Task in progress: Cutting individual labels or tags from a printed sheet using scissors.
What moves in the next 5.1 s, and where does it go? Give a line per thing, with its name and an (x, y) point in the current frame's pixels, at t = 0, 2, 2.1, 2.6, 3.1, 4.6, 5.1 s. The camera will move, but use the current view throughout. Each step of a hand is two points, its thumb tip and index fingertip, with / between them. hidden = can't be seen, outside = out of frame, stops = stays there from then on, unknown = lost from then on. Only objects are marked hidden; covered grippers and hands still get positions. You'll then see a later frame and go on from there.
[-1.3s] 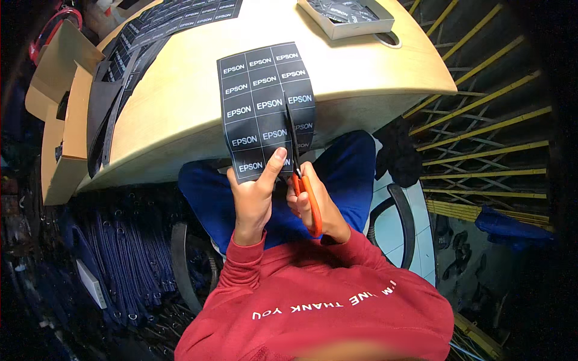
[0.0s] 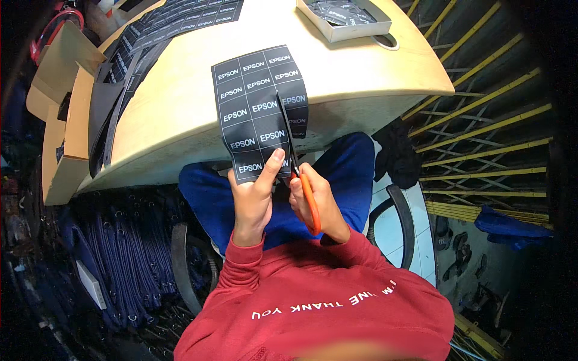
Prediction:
orange-handled scissors: (295, 168) (296, 159) (296, 158) (294, 156) (298, 148) (307, 137) (308, 135)
black EPSON label sheet: (260, 110) (265, 116) (265, 116) (261, 117) (269, 123) (278, 130) (278, 123)
left hand: (280, 156)/(273, 143) (280, 168)/(276, 156) (281, 168)/(277, 156) (281, 171)/(275, 160) (284, 176)/(281, 165) (287, 185)/(285, 174) (277, 182)/(256, 160)
right hand: (287, 182)/(296, 188) (287, 168)/(294, 180) (287, 168)/(294, 180) (283, 174)/(292, 173) (296, 162)/(294, 171) (306, 145)/(297, 156) (304, 141)/(298, 157)

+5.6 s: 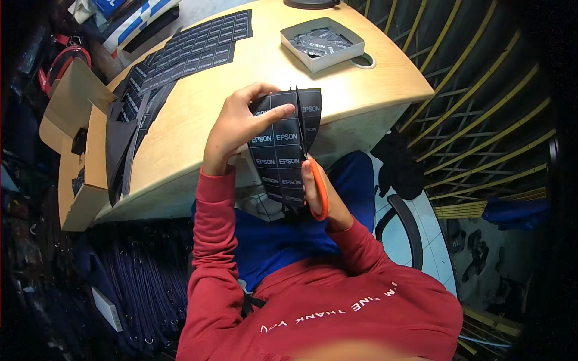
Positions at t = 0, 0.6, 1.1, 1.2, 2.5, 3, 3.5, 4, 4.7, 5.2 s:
orange-handled scissors: (306, 153) (307, 152) (307, 152) (307, 152) (305, 154) (324, 169) (334, 171) (307, 158) (260, 226) (284, 255)
black EPSON label sheet: (281, 144) (283, 143) (281, 142) (281, 142) (280, 140) (259, 102) (252, 73) stops
black EPSON label strip: hidden hidden hidden hidden hidden (290, 89) (265, 44) (195, 107) (201, 251) (193, 273)
left hand: (284, 110)/(273, 88) (285, 106)/(285, 106) (283, 106)/(285, 104) (282, 105)/(284, 105) (283, 111)/(301, 93) (252, 61)/(266, 48) (238, 25)/(237, 15) (192, 116)/(182, 81) (207, 253)/(185, 222) (196, 275)/(171, 246)
right hand: (304, 160)/(296, 173) (307, 159)/(299, 172) (303, 159)/(305, 173) (302, 159)/(305, 173) (300, 160)/(303, 175) (327, 179)/(325, 195) (328, 183)/(335, 194) (273, 189)/(300, 167) (249, 273)/(263, 239) (289, 292)/(297, 254)

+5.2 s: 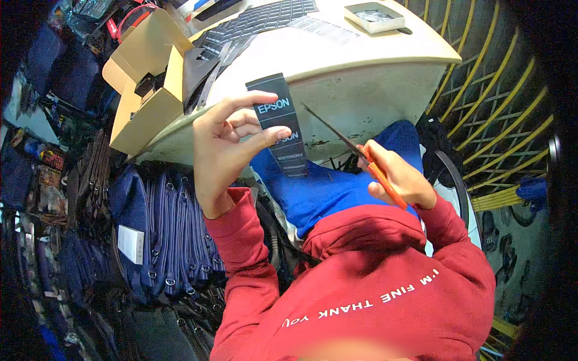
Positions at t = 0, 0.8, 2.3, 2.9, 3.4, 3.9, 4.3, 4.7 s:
orange-handled scissors: (358, 152) (365, 176) (362, 172) (361, 172) (358, 171) (383, 154) (397, 136) (420, 141)
black EPSON label strip: (282, 131) (288, 172) (295, 171) (296, 173) (294, 172) (299, 162) (362, 67) (376, 44)
single black EPSON label: hidden hidden hidden hidden hidden (299, 101) (355, 17) hidden
left hand: (283, 134)/(271, 97) (284, 179)/(293, 131) (295, 177)/(305, 132) (294, 179)/(305, 133) (292, 179)/(304, 134) (302, 138)/(303, 99) (361, 34)/(358, 17) (372, 23)/(369, 4)
right hand: (362, 189)/(367, 160) (401, 223)/(380, 187) (378, 207)/(375, 185) (367, 194)/(388, 185) (369, 196)/(386, 182) (390, 178)/(401, 177) (400, 153)/(405, 157) (422, 151)/(422, 164)

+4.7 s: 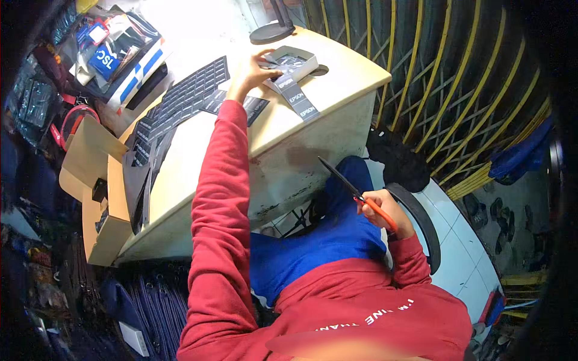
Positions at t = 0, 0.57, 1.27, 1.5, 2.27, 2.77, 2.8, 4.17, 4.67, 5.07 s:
orange-handled scissors: (359, 196) (354, 193) (361, 168) (341, 136) (250, 171) (268, 223) (270, 224) (281, 265) (282, 262) (283, 259)
black EPSON label strip: (294, 96) (288, 94) (276, 102) (283, 137) (228, 216) (205, 248) (203, 251) (230, 282) stops
left hand: (283, 75)/(277, 52) (277, 72)/(274, 62) (275, 74)/(269, 67) (282, 131)/(276, 125) (230, 223)/(216, 202) (207, 251)/(183, 223) (207, 254)/(181, 226) (229, 287)/(217, 250) stops
right hand: (361, 209)/(367, 215) (355, 205)/(363, 212) (357, 186)/(355, 188) (334, 163)/(330, 159) (235, 210)/(241, 195) (287, 268)/(273, 230) (285, 269)/(276, 231) (302, 294)/(311, 266) (295, 288)/(314, 259) (294, 284)/(309, 257)

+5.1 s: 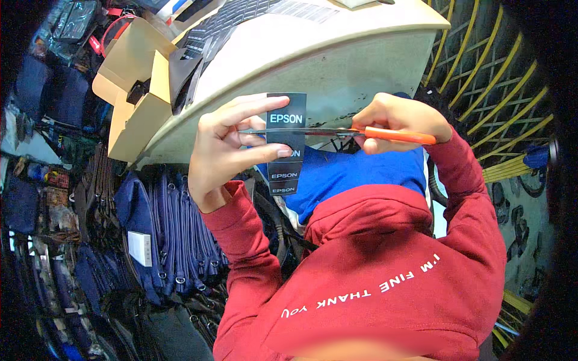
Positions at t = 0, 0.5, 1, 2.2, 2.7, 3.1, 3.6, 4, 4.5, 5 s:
orange-handled scissors: (349, 133) (347, 133) (370, 119) outside (306, 64) (328, 64) (343, 117) (347, 132) stops
black EPSON label strip: (285, 145) (285, 146) (276, 159) (302, 144) (297, 113) (287, 98) (255, 108) (278, 134) (283, 138) (284, 138)
left hand: (281, 151)/(282, 100) (280, 155)/(281, 101) (271, 148)/(267, 94) (302, 130)/(291, 78) (295, 97)/(269, 56) (290, 107)/(277, 67) (263, 125)/(245, 76) (276, 152)/(277, 99) (281, 158)/(287, 107) (281, 157)/(287, 107)
right hand: (361, 156)/(372, 143) (356, 155)/(378, 145) (381, 150)/(390, 137) outside (302, 101)/(305, 92) (320, 94)/(319, 89) (355, 153)/(346, 132) (365, 160)/(356, 152) (366, 162)/(360, 158) (360, 158)/(363, 158)

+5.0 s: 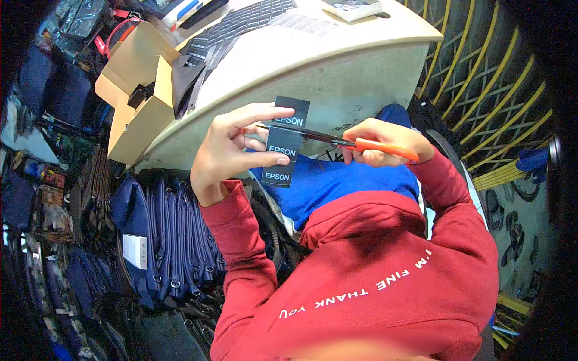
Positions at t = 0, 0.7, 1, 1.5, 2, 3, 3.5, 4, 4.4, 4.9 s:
orange-handled scissors: (341, 142) (341, 144) (339, 144) (345, 87) outside (303, 68) (316, 75) (332, 103) (328, 119) (339, 140)
black EPSON label strip: (284, 143) (284, 143) (283, 142) (295, 156) (298, 153) (292, 112) (269, 95) (254, 96) (252, 100) (264, 106)
single black EPSON label: hidden hidden hidden (306, 108) (331, 13) hidden hidden hidden hidden hidden
left hand: (281, 160)/(288, 113) (281, 160)/(288, 112) (280, 159)/(287, 109) (294, 156)/(303, 109) (294, 153)/(303, 103) (299, 118)/(273, 70) (281, 116)/(267, 82) (265, 119)/(250, 80) (262, 124)/(247, 82) (271, 134)/(261, 89)
right hand: (356, 161)/(358, 163) (346, 155)/(370, 164) (347, 161)/(374, 162) (340, 117)/(336, 111) (338, 12)/(338, 12) (298, 105)/(297, 93) (314, 103)/(312, 97) (329, 134)/(330, 126) (328, 152)/(336, 141) (347, 169)/(353, 155)

